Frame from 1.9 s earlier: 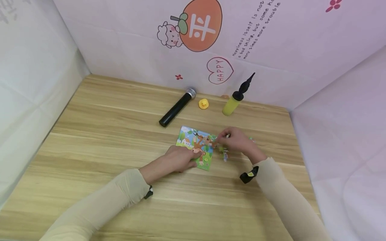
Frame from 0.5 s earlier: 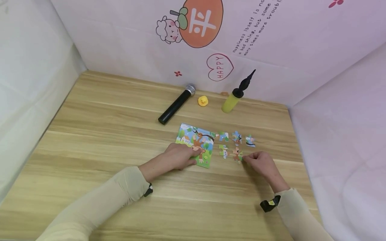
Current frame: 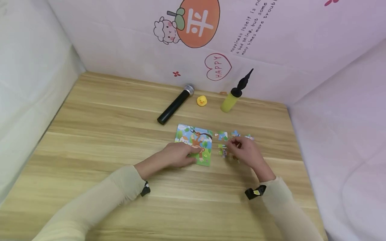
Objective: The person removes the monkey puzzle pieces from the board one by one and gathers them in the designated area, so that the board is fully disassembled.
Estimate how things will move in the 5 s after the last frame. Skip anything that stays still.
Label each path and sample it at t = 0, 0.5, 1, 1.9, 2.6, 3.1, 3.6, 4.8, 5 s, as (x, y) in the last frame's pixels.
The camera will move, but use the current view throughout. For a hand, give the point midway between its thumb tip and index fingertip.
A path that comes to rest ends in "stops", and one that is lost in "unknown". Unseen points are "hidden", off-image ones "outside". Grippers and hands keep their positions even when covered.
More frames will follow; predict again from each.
monkey puzzle board: (193, 145) (193, 145) (193, 147) (197, 150) (197, 150) (199, 151) (200, 151) (199, 148) (199, 148)
puzzle piece with monkey eye and ear: (206, 145) hidden hidden hidden hidden (209, 154) (208, 153) stops
left hand: (203, 155) (195, 157) (197, 161) (200, 165) (201, 167) (202, 167) (205, 167) (212, 164) (212, 164)
right hand: (232, 145) (204, 144) (203, 149) (205, 151) (206, 151) (208, 150) stops

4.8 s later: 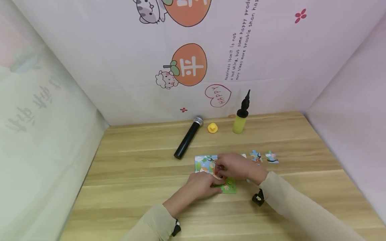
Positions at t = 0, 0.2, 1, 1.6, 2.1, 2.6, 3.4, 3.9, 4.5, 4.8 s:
puzzle piece with monkey eye and ear: (221, 174) (221, 174) (250, 164) (280, 175) stops
left hand: (228, 187) (228, 187) (228, 187) (228, 187) (228, 186) (228, 188) (228, 188) (223, 189) (222, 191) (221, 193)
right hand: (222, 174) (222, 174) (253, 160) (282, 169) (281, 168) (281, 169) (278, 169) (259, 162) (218, 176) (211, 175)

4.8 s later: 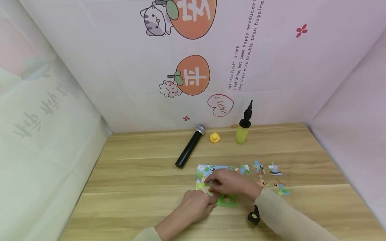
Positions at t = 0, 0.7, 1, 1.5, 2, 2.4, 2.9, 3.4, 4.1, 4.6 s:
green corner puzzle piece with two flowers: (204, 189) (204, 189) (204, 189) (204, 188) (204, 188) (205, 188) (206, 188) (222, 185) (251, 202) (251, 203)
right hand: (212, 184) (209, 187) (209, 186) (209, 187) (208, 185) (207, 186) (213, 185) (233, 182) (265, 201) (266, 202)

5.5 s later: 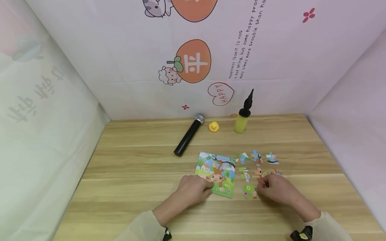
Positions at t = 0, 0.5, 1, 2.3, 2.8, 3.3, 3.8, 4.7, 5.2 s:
green edge puzzle piece with pink flower: hidden hidden (213, 178) (212, 177) (214, 177) (246, 176) (271, 196) stops
left hand: (218, 188) (225, 188) stops
right hand: (265, 190) (246, 180) (217, 176) (212, 176) (217, 173) (253, 171) (279, 190) (277, 191) (271, 185)

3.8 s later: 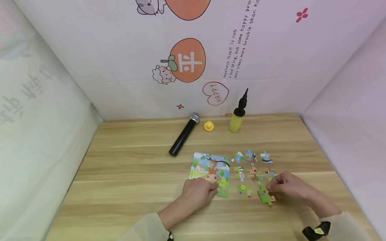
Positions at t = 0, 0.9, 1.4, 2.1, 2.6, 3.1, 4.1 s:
left hand: (223, 189) (222, 187) (222, 188) (221, 188) (215, 187) (210, 191) (210, 192)
right hand: (273, 189) (272, 189) (265, 183) (218, 180) (217, 182) (217, 182) (231, 181)

